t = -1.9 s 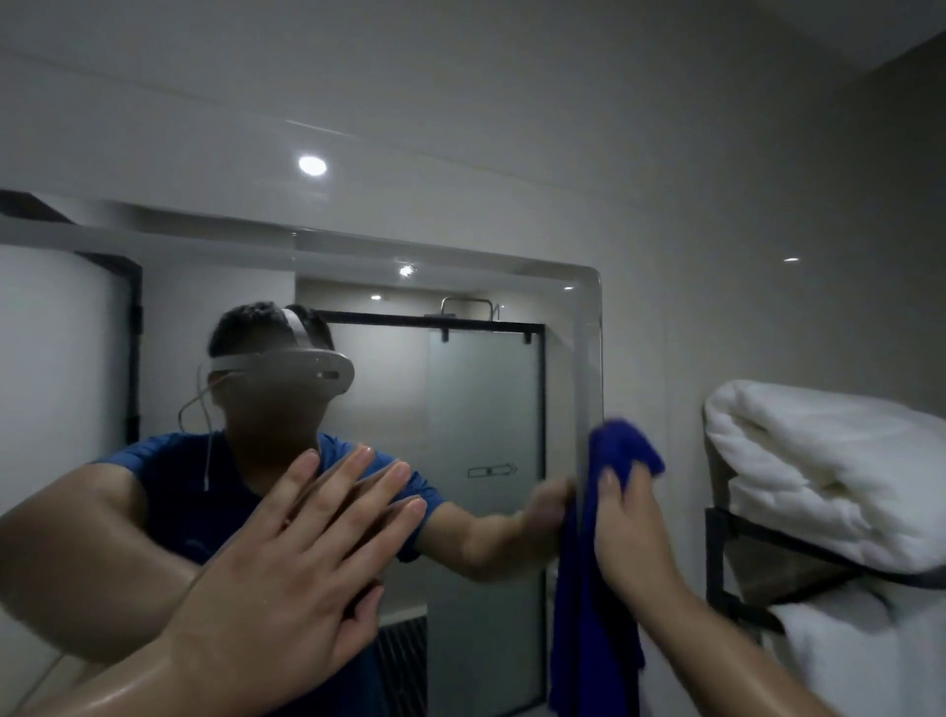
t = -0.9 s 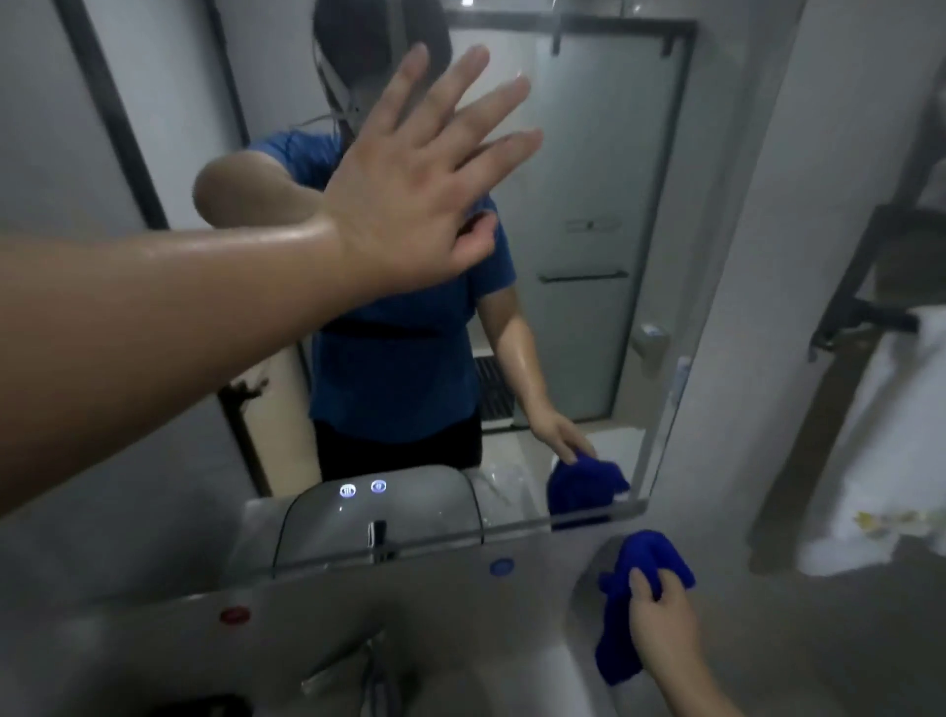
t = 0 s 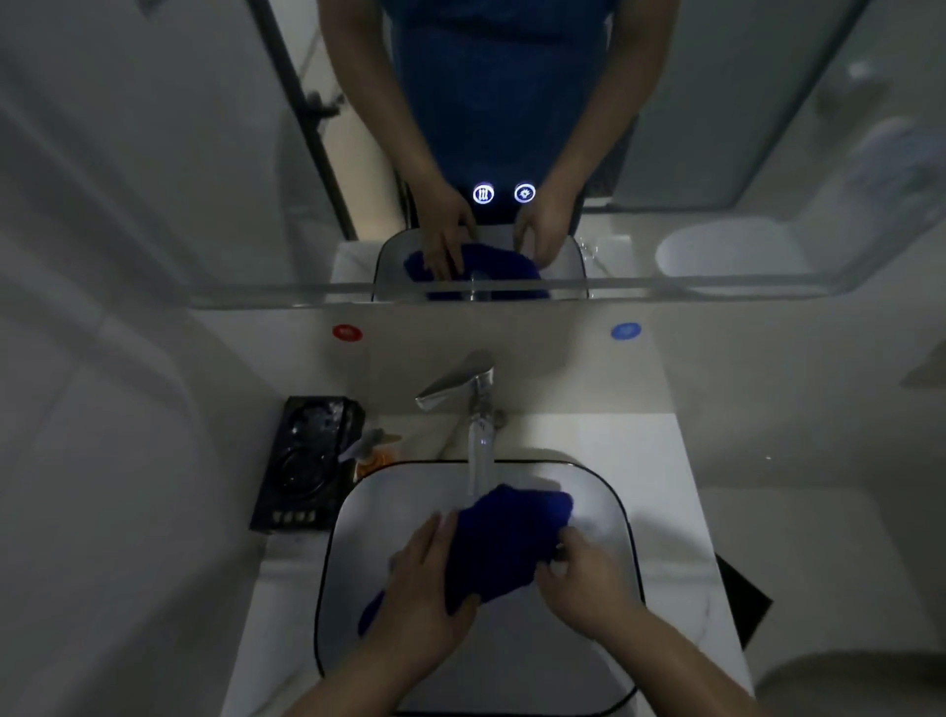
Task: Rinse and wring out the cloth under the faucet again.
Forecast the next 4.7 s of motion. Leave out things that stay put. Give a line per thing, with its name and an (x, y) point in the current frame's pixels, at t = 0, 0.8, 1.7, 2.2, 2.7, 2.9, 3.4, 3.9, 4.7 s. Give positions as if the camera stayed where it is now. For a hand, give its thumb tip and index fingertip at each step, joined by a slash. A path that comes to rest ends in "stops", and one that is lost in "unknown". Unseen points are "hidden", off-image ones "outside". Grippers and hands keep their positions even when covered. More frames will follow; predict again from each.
blue cloth: (491, 547) (464, 550) (521, 514) (506, 524) (478, 528) (456, 556) (470, 543) (513, 539) (457, 559)
left hand: (484, 584)/(466, 508) (435, 408)/(444, 399) (516, 524)/(479, 500) (463, 502)/(473, 520) (455, 545)/(442, 524) (453, 531)/(461, 558) (453, 537)/(454, 530) (507, 521)/(506, 510) (434, 554)/(426, 546)
right hand: (538, 560)/(537, 548) (606, 528)/(610, 557) (608, 529)/(606, 560) (606, 527)/(606, 550) (525, 545)/(540, 519) (476, 509)/(509, 494) (510, 508)/(499, 511) (535, 512)/(528, 520) (497, 521)/(491, 528)

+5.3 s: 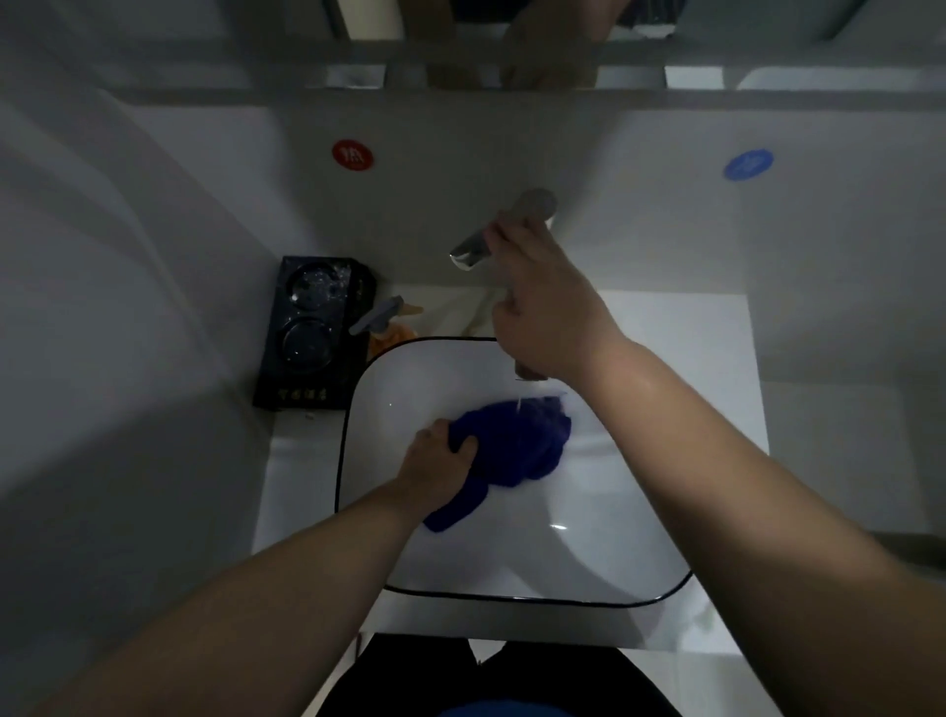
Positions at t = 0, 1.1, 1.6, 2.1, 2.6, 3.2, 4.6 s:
blue cloth: (506, 446) (526, 460) (541, 489) (507, 484) (483, 490) (534, 526) (564, 498)
left hand: (480, 435)/(460, 437) (561, 498)/(508, 442) (553, 457)/(559, 466) (549, 478)/(541, 477) (521, 513)/(525, 502) (584, 534)/(574, 544) (612, 525)/(597, 521)
right hand: (516, 296)/(495, 238) (554, 475)/(543, 440) (562, 454)/(561, 411) (584, 515)/(554, 498) (561, 518)/(548, 431) (546, 434)/(515, 432) (549, 409)/(528, 418)

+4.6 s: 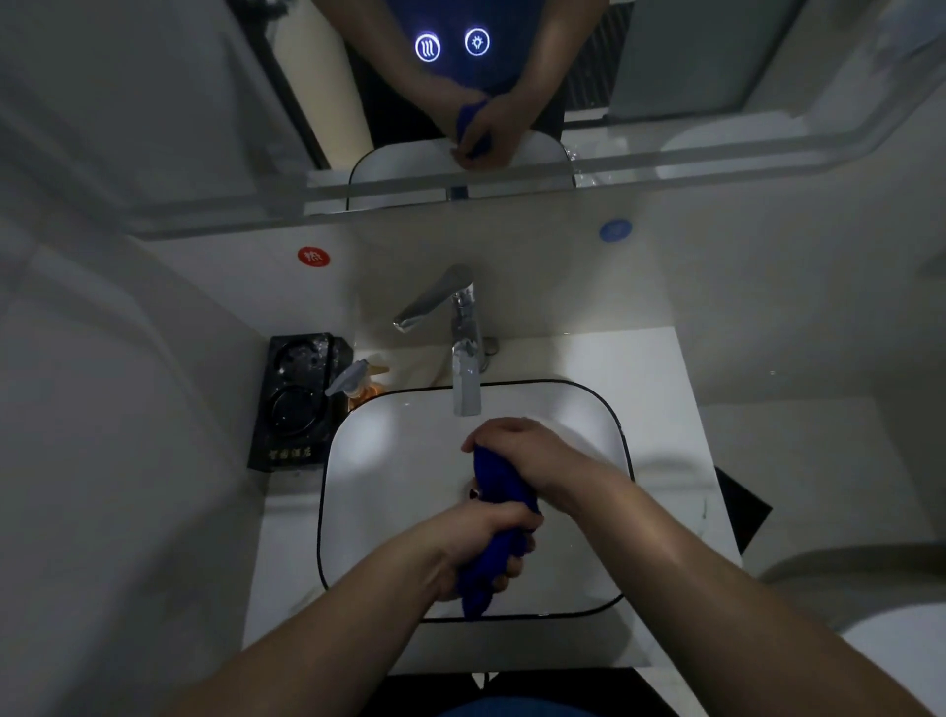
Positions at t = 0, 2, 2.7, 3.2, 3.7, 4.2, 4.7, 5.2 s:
blue cloth: (498, 510) (500, 495) (528, 478) (513, 482) (526, 485) (547, 495) (531, 475) (505, 469)
left hand: (539, 529)/(529, 528) (511, 518)/(489, 504) (550, 481)/(577, 506) (541, 503)/(524, 483) (556, 510)/(537, 526) (557, 489)/(586, 524) (566, 478)/(557, 510) (534, 451)/(523, 495)
right hand: (479, 436)/(464, 446) (521, 444)/(510, 438) (510, 396)/(461, 381) (494, 424)/(477, 414) (511, 422)/(496, 440) (507, 388)/(451, 374) (501, 370)/(465, 373) (495, 379)/(471, 380)

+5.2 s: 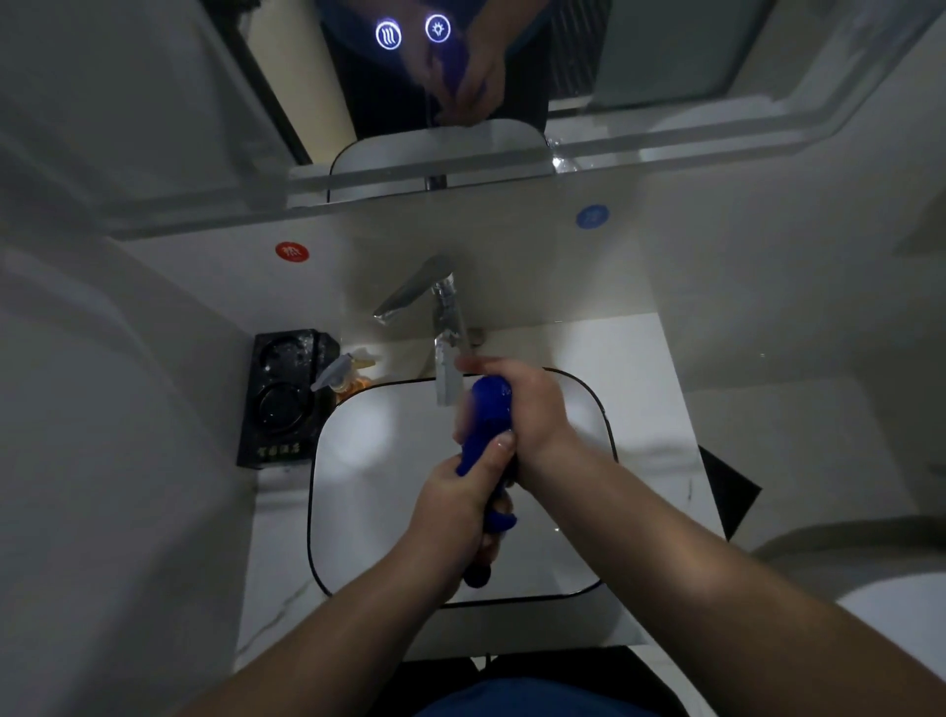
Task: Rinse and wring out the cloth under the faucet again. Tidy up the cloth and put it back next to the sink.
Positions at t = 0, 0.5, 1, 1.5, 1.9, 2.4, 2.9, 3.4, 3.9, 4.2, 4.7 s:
blue cloth: (485, 455) (481, 483) (468, 482) (478, 470) (477, 509) (498, 641) (517, 664) outside outside outside outside
left hand: (511, 436)/(503, 479) (450, 436)/(494, 510) (436, 450)/(490, 511) (439, 441)/(499, 503) (433, 494)/(475, 501) (431, 615)/(468, 634) (382, 625)/(425, 685) (600, 600)/(659, 714) unknown
right hand: (473, 366)/(450, 369) (474, 406)/(451, 406) (463, 400)/(444, 397) (501, 378)/(475, 409) (458, 506)/(465, 510) (507, 677)/(474, 612) outside/(547, 623) outside outside outside unknown

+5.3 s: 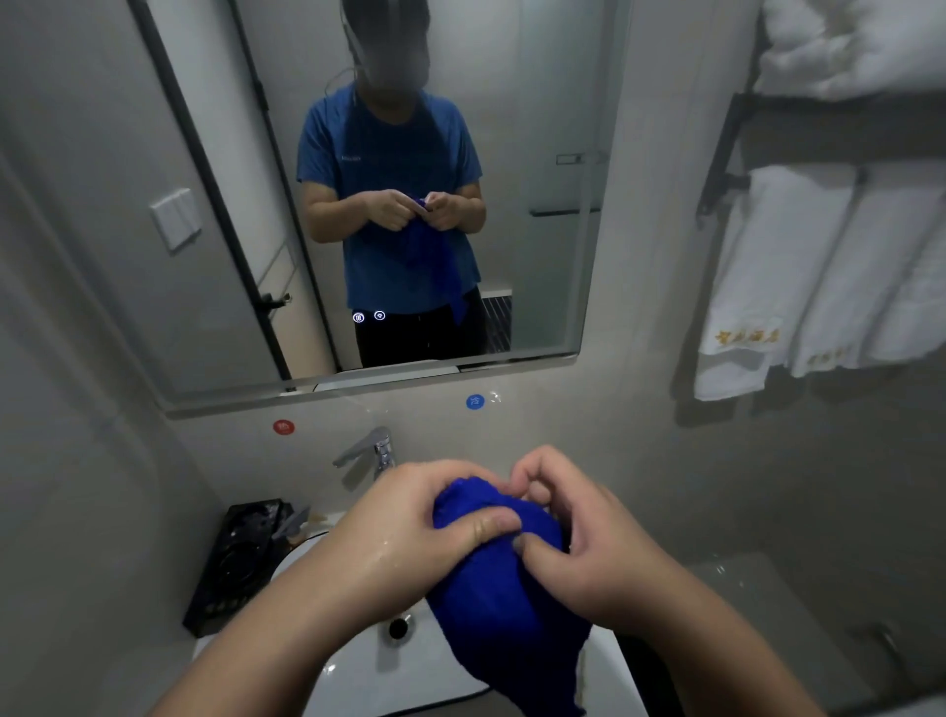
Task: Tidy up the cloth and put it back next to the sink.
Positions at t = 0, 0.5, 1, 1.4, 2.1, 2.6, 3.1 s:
blue cloth: (506, 591) (429, 498) (391, 454) (462, 520) (452, 543) (535, 527) (541, 471)
left hand: (517, 512)/(513, 499) (406, 314)/(398, 336) (198, 268)/(222, 307) (347, 440)/(350, 466) (444, 481)/(459, 480) (482, 491)/(494, 492) (515, 445)/(502, 449)
right hand: (525, 532)/(514, 502) (475, 595)/(465, 578) (563, 521)/(568, 526) (595, 485)/(587, 491) (508, 483)/(517, 464) (560, 506)/(561, 505) (558, 446)/(566, 458)

